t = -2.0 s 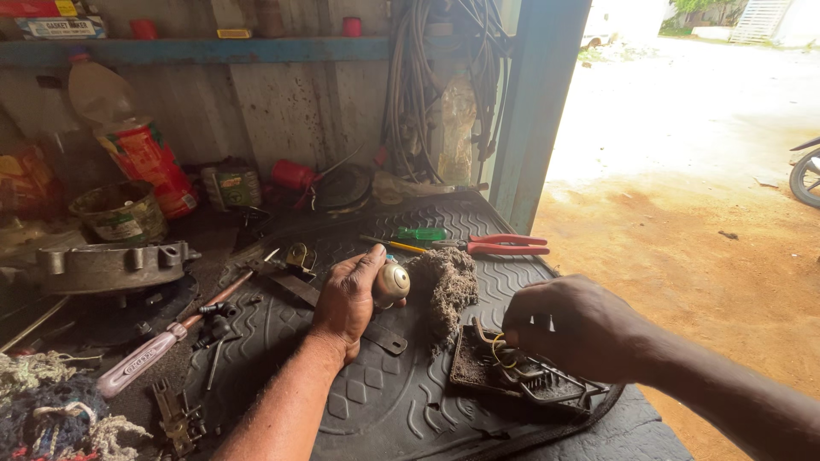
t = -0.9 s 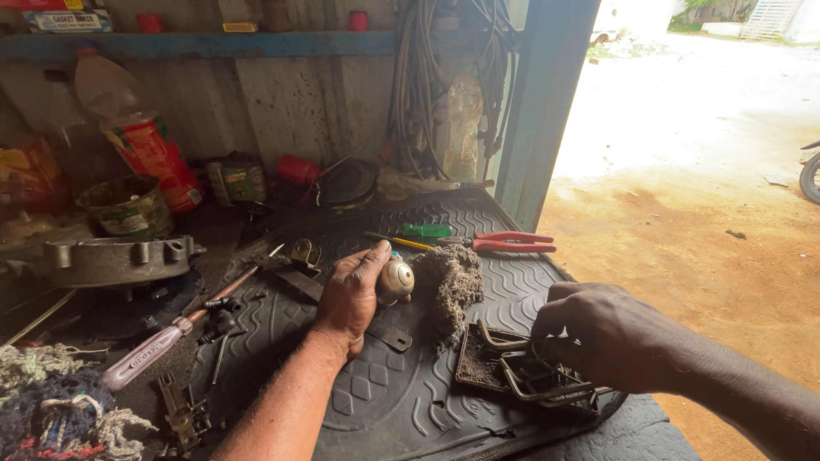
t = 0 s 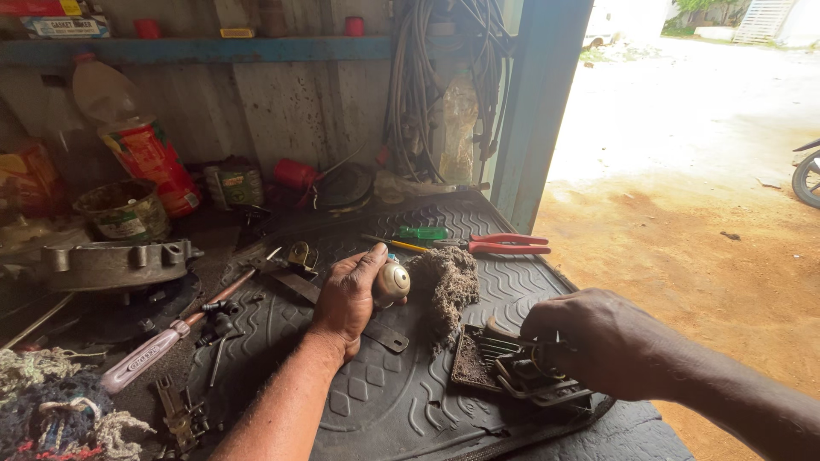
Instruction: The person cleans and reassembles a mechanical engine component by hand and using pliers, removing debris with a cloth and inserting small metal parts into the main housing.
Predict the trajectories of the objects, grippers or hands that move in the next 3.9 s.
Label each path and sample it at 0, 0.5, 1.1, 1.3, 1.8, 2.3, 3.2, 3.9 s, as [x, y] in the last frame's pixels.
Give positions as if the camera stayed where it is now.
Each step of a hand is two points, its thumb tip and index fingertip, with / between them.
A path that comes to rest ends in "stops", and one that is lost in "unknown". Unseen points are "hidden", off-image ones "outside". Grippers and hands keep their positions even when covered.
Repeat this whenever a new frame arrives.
medium steel hex key: hidden hidden hidden hidden [519, 329] [504, 328] [495, 311] hidden
large silver hex key: [545, 392] [545, 392] [545, 392] [523, 390] [539, 394] stops
hex keys on a brass ring: [512, 342] [500, 345] stops
left hand: [381, 246]/[398, 268] [379, 245]/[395, 268] [378, 244]/[395, 268] [379, 244]/[395, 268] [377, 243]/[394, 265] [377, 243]/[394, 266] [364, 239]/[387, 261] [367, 241]/[389, 265]
right hand: [536, 349]/[526, 343] [526, 346]/[520, 339] [534, 353]/[529, 343] [531, 401]/[538, 392] [547, 326]/[535, 331] [533, 338]/[522, 335] [513, 308]/[508, 303] [467, 286]/[467, 285]

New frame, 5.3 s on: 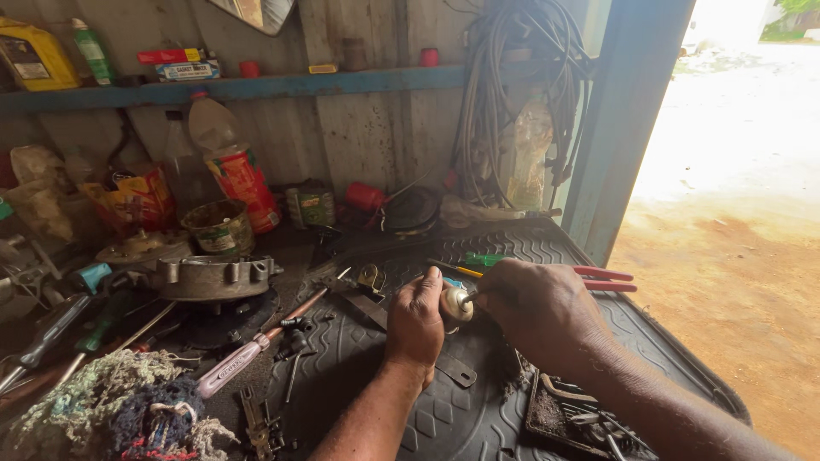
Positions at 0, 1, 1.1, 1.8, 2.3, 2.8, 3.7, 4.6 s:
brass domed engine component: [456, 303] [463, 309] [462, 312] [461, 318] [473, 309] [492, 311] [493, 354] [468, 334]
medium steel hex key: [473, 297] [477, 308] [474, 314] hidden hidden hidden hidden hidden
left hand: [431, 268]/[457, 291] [438, 267]/[446, 289] [441, 269]/[451, 293] [451, 280]/[464, 316] [469, 261]/[487, 298] [484, 259]/[491, 304] [493, 313]/[513, 345] [455, 306]/[452, 319]
right hand: [485, 297]/[486, 290] [486, 307]/[496, 305] [487, 310]/[492, 304] [492, 327]/[490, 316] [501, 286]/[497, 264] [512, 294]/[500, 296] [511, 333]/[509, 311] [484, 318]/[473, 320]

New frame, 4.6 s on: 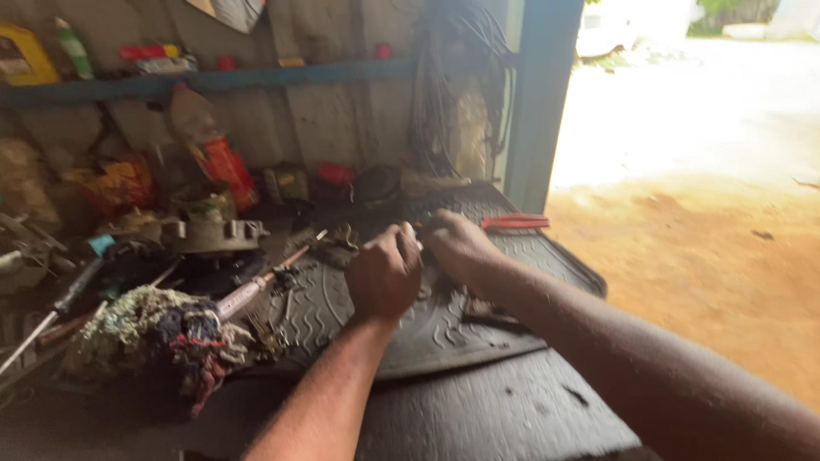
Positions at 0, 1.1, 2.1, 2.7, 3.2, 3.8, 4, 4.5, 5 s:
brass domed engine component: [415, 250] [386, 235] [408, 254] [408, 255] [408, 257] [411, 237] [413, 236] [421, 242] [418, 235]
medium steel hex key: hidden [425, 233] [420, 235] [416, 244] [420, 230] [412, 212] [409, 207] [404, 194] [408, 189]
red-handled pliers: [507, 223] [507, 223] [507, 223] [507, 223] [507, 223] [507, 223] [507, 223] [507, 223] [477, 215]
left hand: [404, 228]/[404, 243] [403, 233]/[392, 225] [427, 269]/[415, 249] [423, 270]/[414, 251] [419, 265]/[410, 243] [434, 242]/[422, 233] [436, 239]/[428, 222] [417, 222]/[421, 227] [412, 218]/[420, 225]
right hand: [427, 239]/[420, 243] [436, 224]/[426, 208] [429, 228]/[428, 195] [423, 239]/[436, 234] [420, 231]/[435, 229] [409, 208]/[420, 188] [413, 208]/[417, 189] [408, 205]/[414, 185] [487, 227]/[476, 209]

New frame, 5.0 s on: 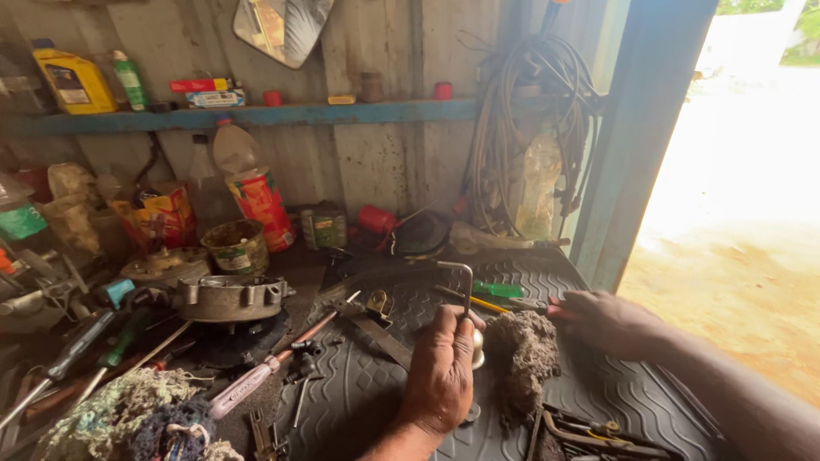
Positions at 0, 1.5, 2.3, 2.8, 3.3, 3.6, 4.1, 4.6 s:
medium steel hex key: [468, 282] [481, 287] [474, 283] [481, 280] [485, 318] [489, 332] [481, 333] [475, 338]
red-handled pliers: [551, 307] [587, 170] [497, 257] [526, 270] hidden hidden hidden hidden
left hand: [470, 321]/[479, 332] [480, 327]/[486, 337] [479, 325]/[488, 337] [472, 325]/[483, 341] [484, 334]/[492, 343] [507, 372]/[479, 326] [484, 350]/[463, 329] [471, 344]/[458, 325]
right hand: [562, 323]/[548, 294] [550, 215]/[533, 196] [552, 235]/[522, 224] [553, 294]/[552, 275] [471, 283]/[462, 261] [499, 287]/[482, 263] [497, 340]/[498, 325] [485, 349]/[486, 335]

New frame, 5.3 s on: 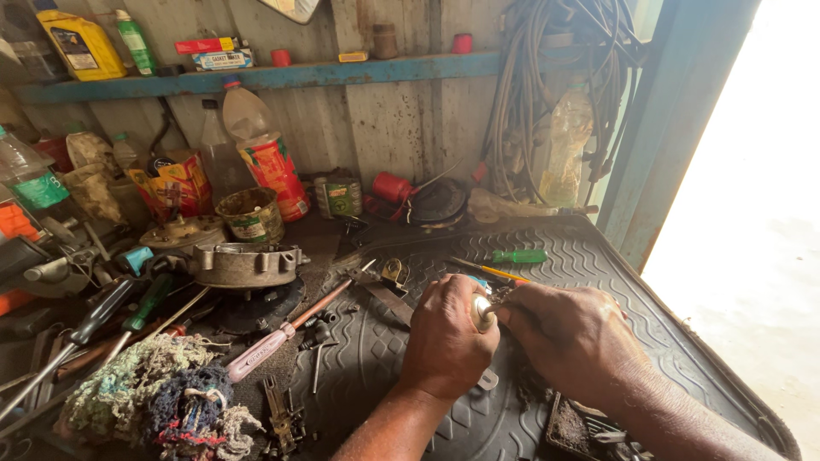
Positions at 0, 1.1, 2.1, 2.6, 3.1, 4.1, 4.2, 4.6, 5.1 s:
brass domed engine component: [482, 311] [482, 302] [451, 292] [459, 298] [469, 299] [481, 296] stops
medium steel hex key: [492, 307] hidden [492, 352] [505, 290] [518, 224] [457, 263] [458, 263] [448, 268] [456, 281]
left hand: [489, 314]/[480, 293] [492, 302]/[488, 286] [479, 302]/[467, 279] [473, 317]/[469, 284] [486, 320]/[481, 285] [499, 321]/[486, 282] stops
right hand: [501, 315]/[507, 304] [490, 286]/[516, 298] [486, 276]/[472, 269] [528, 347]/[505, 332] [536, 267]/[533, 250] [494, 273]/[488, 255] [495, 274]/[489, 256] [491, 276]/[483, 258] [486, 279]/[477, 259]

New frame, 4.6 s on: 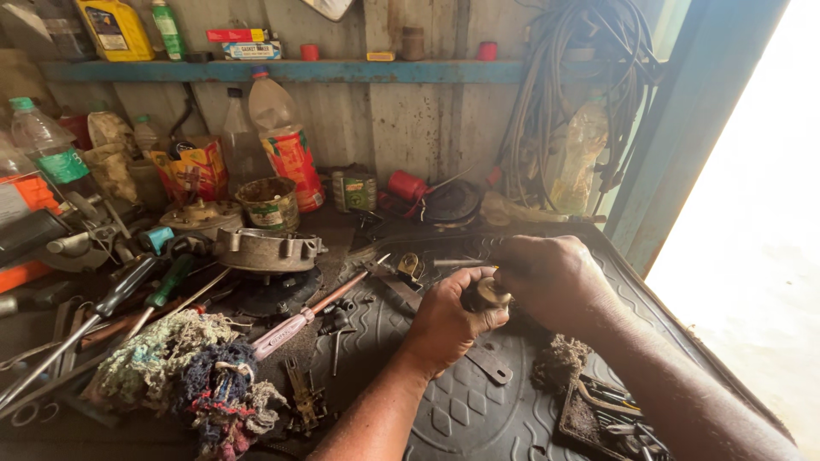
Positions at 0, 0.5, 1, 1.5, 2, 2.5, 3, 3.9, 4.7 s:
medium steel hex key: [464, 262] [471, 275] [472, 267] [475, 265] [480, 265] [484, 266] [483, 270] [479, 270] [487, 267]
red-handled pliers: [623, 309] [623, 309] [623, 309] [623, 309] [571, 297] [578, 259] [537, 277] [533, 277] [561, 214]
left hand: [509, 316]/[500, 277] [503, 315]/[500, 281] [473, 256]/[468, 260] [474, 263]/[471, 264] [475, 263]/[473, 268] [476, 264]/[476, 265] [476, 264]/[474, 267] [475, 269]/[462, 274] [481, 269]/[465, 275]
right hand: [504, 273]/[497, 256] [500, 275]/[491, 256] [494, 269]/[487, 254] [503, 279]/[489, 251] [573, 311]/[574, 303] [587, 296]/[594, 273] [554, 296]/[530, 250] [573, 283]/[554, 249] [580, 279]/[548, 236]

